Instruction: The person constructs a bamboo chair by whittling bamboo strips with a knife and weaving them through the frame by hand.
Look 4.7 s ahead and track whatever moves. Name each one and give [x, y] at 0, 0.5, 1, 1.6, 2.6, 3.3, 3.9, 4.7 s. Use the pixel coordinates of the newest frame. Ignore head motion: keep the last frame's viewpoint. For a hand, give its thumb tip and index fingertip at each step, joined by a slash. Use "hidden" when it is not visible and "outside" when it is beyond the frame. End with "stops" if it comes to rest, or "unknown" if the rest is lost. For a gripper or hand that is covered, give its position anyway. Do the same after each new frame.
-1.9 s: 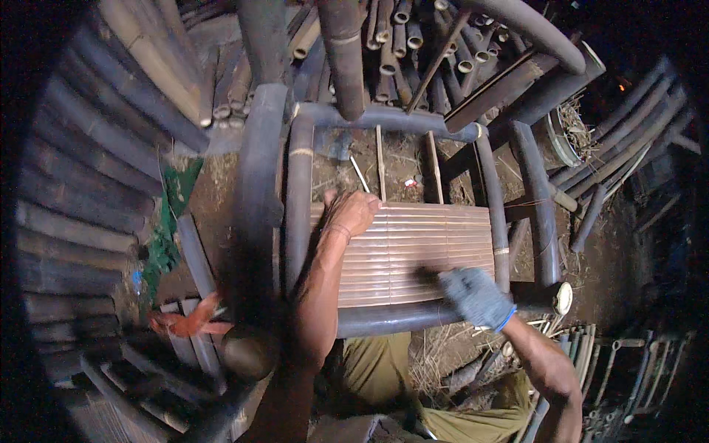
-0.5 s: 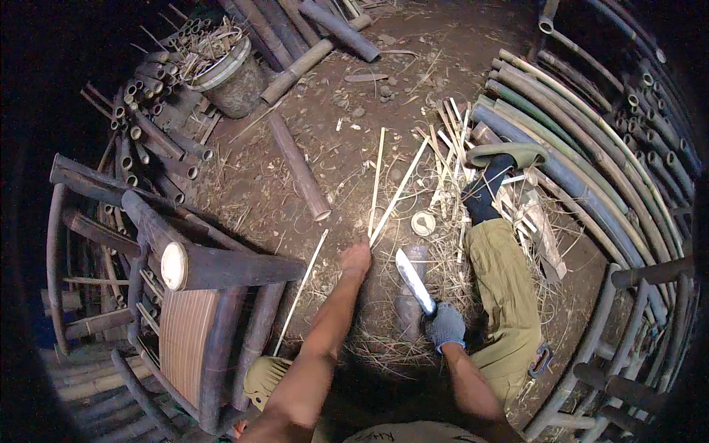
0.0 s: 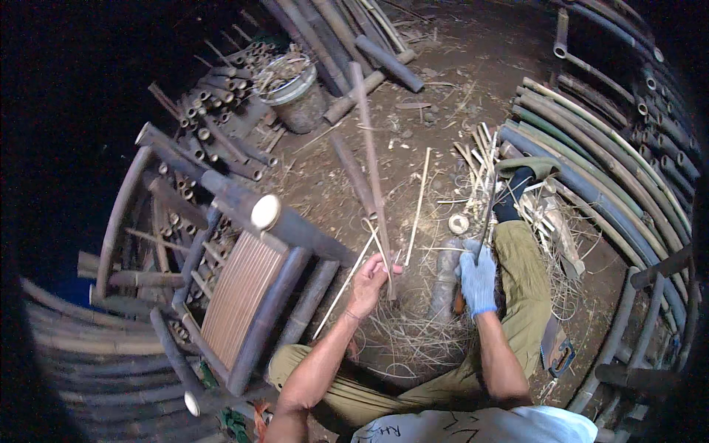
flat bamboo strip: [374, 183] [348, 270] [372, 264] [350, 212] [325, 228] [373, 303] [326, 231] [316, 234]
flat bamboo strip: [419, 206] [419, 206] [426, 218] [367, 200] [386, 186] [448, 229] [348, 220] [324, 232]
left hand: [385, 265]/[389, 261] [345, 352]/[355, 344] [375, 323]/[382, 320] [385, 311]/[389, 293] [359, 331]/[366, 314] [377, 355]/[389, 341] [379, 353]/[392, 336] [374, 357]/[382, 345]
right hand: [464, 255]/[468, 247] [422, 248]/[429, 240] [428, 252]/[430, 250] [401, 330]/[402, 327] [414, 347]/[417, 341] [448, 339]/[449, 340] [396, 368]/[394, 363] [387, 375]/[392, 367]

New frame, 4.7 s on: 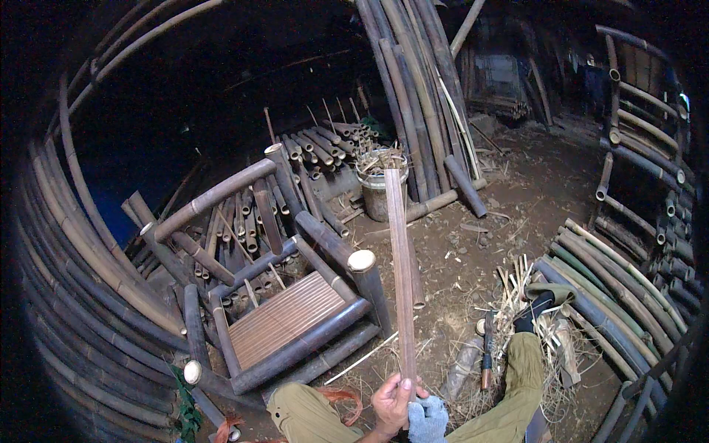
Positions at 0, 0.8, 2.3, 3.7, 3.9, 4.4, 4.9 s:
broad knife with wooden handle: [487, 350] [487, 350] [506, 324] [418, 376] [425, 358] [468, 315] [450, 324]
flat bamboo strip: [400, 282] [390, 270] [414, 328] [415, 333] [412, 340] [407, 388] [384, 357]
flat bamboo strip: [408, 282] [399, 267] [430, 328] stops
left hand: [409, 380]/[415, 376] [393, 291]/[406, 295] [400, 370]/[406, 369] [400, 387]/[402, 381] [397, 395]/[398, 383] [366, 441]/[372, 428] [365, 406]/[378, 409]
right hand: [408, 404]/[411, 401] [416, 366]/[407, 363] [503, 338]/[512, 329] [418, 386]/[433, 381] [423, 368]/[440, 365] [462, 329]/[478, 330] [451, 335]/[464, 336]

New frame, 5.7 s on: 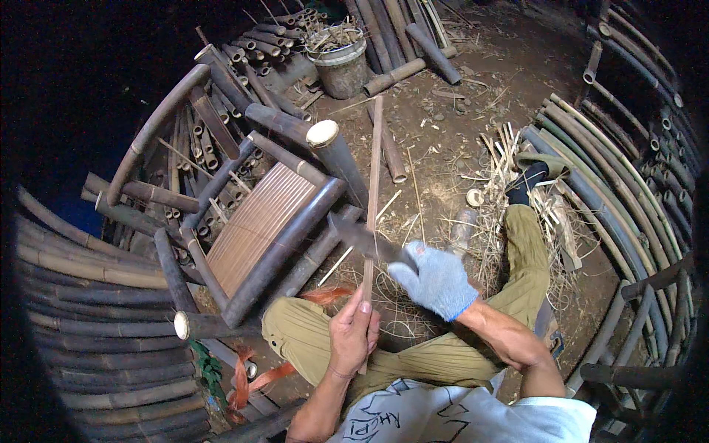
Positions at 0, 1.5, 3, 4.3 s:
broad knife with wooden handle: [390, 253] [427, 204] [408, 251] [449, 209]
flat bamboo strip: [371, 230] [402, 251] [393, 224] [391, 299]
left hand: [368, 302]/[367, 281] [380, 315]/[392, 295] [389, 280]/[391, 261] [376, 297]/[397, 286]
right hand: [387, 276]/[411, 268] [426, 219]/[444, 218] [403, 270]/[425, 263] [429, 206]/[426, 217]

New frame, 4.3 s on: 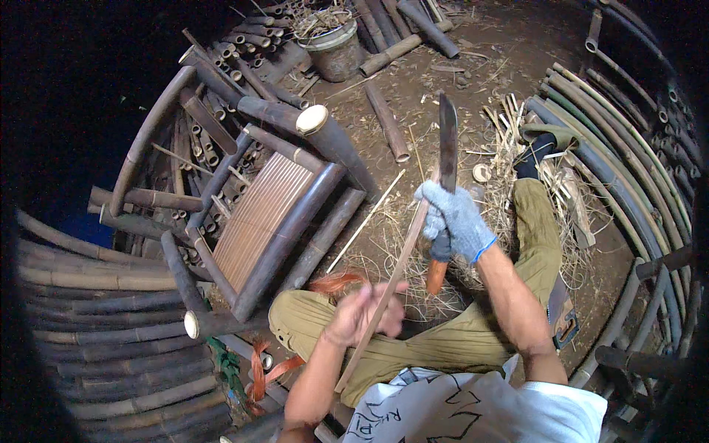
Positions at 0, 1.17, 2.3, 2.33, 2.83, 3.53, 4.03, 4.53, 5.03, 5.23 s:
broad knife with wooden handle: [446, 188] [394, 231] [369, 268] [369, 269] [438, 147] [422, 189] [479, 172] [477, 221] stops
flat bamboo strip: [390, 288] [368, 230] [367, 228] [366, 228] [365, 268] [393, 272] [300, 169] [246, 185] [241, 178] [232, 192]
left hand: [375, 286]/[396, 273] [360, 287]/[366, 265] [348, 281]/[366, 262] [349, 281]/[367, 263] [343, 333]/[362, 310] [371, 332]/[378, 310] [276, 268]/[281, 256] [229, 199]/[234, 208] [223, 202]/[228, 211] [221, 204]/[222, 211]
right hand: [424, 187]/[422, 199] [406, 247]/[427, 235] [378, 281]/[400, 261] [378, 281]/[400, 260] [432, 174]/[451, 175] [423, 212]/[445, 206] [467, 185]/[484, 181] [464, 181]/[467, 156] [290, 102]/[287, 81] [287, 112]/[288, 91]

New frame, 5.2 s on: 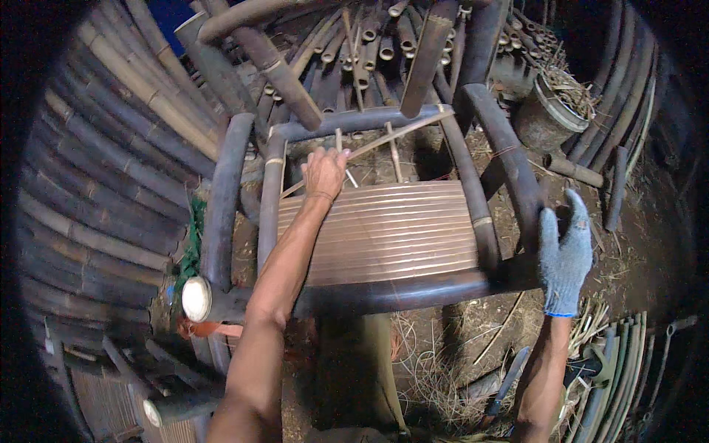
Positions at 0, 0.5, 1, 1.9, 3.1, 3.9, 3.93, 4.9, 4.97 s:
flat bamboo strip: [367, 148] [376, 165] [366, 154] [377, 183] [367, 190] stops
left hand: [345, 152]/[336, 156] [393, 158]/[415, 142] [382, 147]/[406, 138] [425, 207]/[392, 181] [403, 172]/[407, 176] [404, 188]/[406, 185] [403, 187]/[405, 185] [401, 187]/[396, 196] [398, 184]/[392, 195]
right hand: [552, 212]/[572, 192] [546, 219]/[565, 200] [546, 218]/[562, 203] [475, 189]/[466, 169] [407, 178]/[411, 171] [447, 212]/[469, 159] [442, 219]/[470, 169] [435, 235]/[451, 259] [472, 227]/[487, 249]

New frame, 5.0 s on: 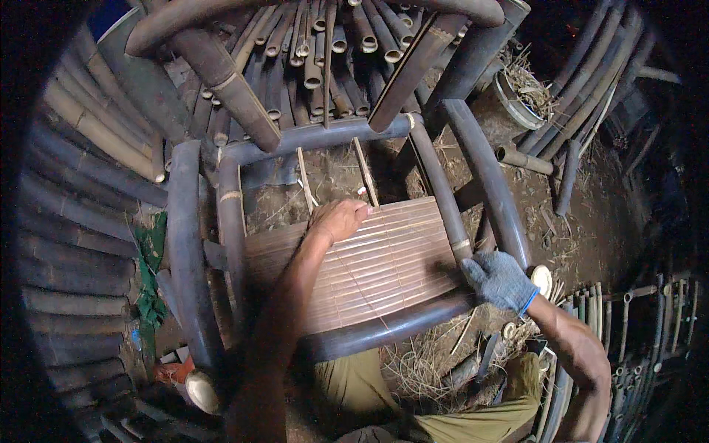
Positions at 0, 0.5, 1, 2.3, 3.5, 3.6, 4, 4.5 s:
left hand: [369, 208]/[361, 217] [360, 296]/[371, 287] [312, 215]/[307, 206] [315, 206]/[321, 208] [281, 190]/[281, 187] [235, 187]/[234, 178] [324, 219]/[324, 225] [313, 217]/[316, 222]
right hand: [461, 262]/[472, 277] [602, 232]/[627, 220] [453, 219]/[449, 223] [310, 220]/[321, 208] [352, 239]/[362, 233] [364, 263]/[373, 265] [417, 173]/[414, 202] [388, 284]/[397, 291]

